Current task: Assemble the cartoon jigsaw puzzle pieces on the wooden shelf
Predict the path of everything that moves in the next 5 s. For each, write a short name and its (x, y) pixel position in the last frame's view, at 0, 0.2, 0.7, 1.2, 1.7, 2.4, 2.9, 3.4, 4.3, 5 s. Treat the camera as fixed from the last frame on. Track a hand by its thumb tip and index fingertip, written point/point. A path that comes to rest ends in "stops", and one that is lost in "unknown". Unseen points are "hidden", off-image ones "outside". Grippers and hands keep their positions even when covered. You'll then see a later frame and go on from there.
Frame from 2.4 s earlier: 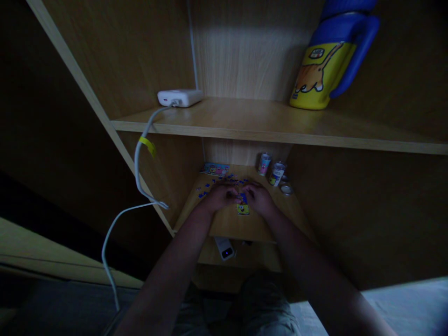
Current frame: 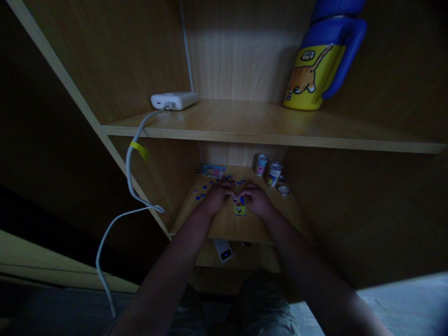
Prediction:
left hand: (226, 197)/(236, 200) (228, 194)/(236, 194) (217, 174)/(222, 180) (195, 169)/(211, 183) (211, 174)/(221, 183) (206, 191)/(207, 196) (202, 193)/(203, 192) (199, 199)/(202, 192) (203, 199)/(209, 197) (201, 199)/(207, 193)
right hand: (245, 196)/(238, 198) (246, 195)/(238, 198) (248, 193)/(243, 196) (252, 192)/(247, 195) (259, 185)/(254, 187) (258, 186)/(255, 187) (264, 186)/(261, 188) stops

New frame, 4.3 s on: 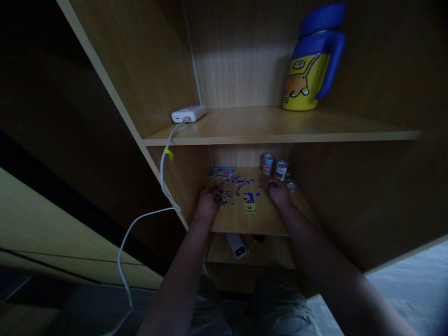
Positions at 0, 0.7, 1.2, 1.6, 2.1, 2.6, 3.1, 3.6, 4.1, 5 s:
left hand: (216, 198)/(221, 196) (214, 198)/(219, 192) (216, 197)/(219, 193) (221, 194)/(224, 194) (232, 196)/(228, 187) (231, 190)/(224, 181) (221, 188)/(222, 180) (223, 188)/(226, 181) (226, 188)/(230, 185) (228, 187)/(230, 187)
right hand: (269, 183)/(267, 186) (268, 184)/(266, 186) (268, 184)/(266, 186) (266, 185)/(263, 187) (254, 190)/(250, 182) (254, 182)/(251, 174) (256, 178)/(251, 178) (248, 180)/(243, 179) (238, 187)/(231, 186) (238, 189)/(237, 187)

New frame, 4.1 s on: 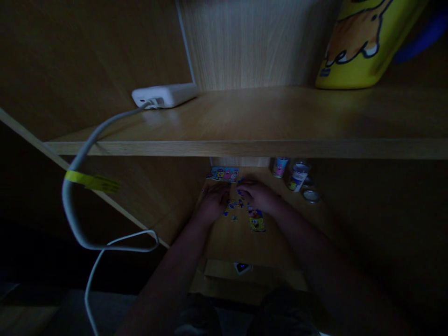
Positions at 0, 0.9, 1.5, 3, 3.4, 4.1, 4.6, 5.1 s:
small blue jigsaw piece: (239, 191) (241, 192) (242, 191) (243, 191) (253, 200) (254, 204) (252, 204) (257, 200)
right hand: (242, 193)/(233, 192) (242, 196)/(240, 193) (243, 193)/(241, 193) (240, 193)/(243, 193) (250, 204)/(253, 204) (253, 208)/(252, 209) (253, 209)/(251, 209) (263, 202)/(255, 204)

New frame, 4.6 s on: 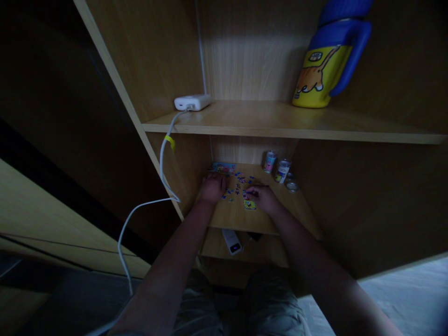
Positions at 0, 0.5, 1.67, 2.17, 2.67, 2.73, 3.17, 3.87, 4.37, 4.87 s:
left hand: (224, 180)/(224, 179) (223, 179)/(224, 179) (213, 190)/(216, 188) (204, 212)/(210, 203) unknown
right hand: (246, 195)/(245, 195) (254, 189)/(248, 191) (256, 193)/(250, 196) (257, 193)/(252, 195) (257, 192)/(252, 194) (257, 192)/(252, 194) (257, 192)/(251, 194) (256, 194)/(251, 195) stops

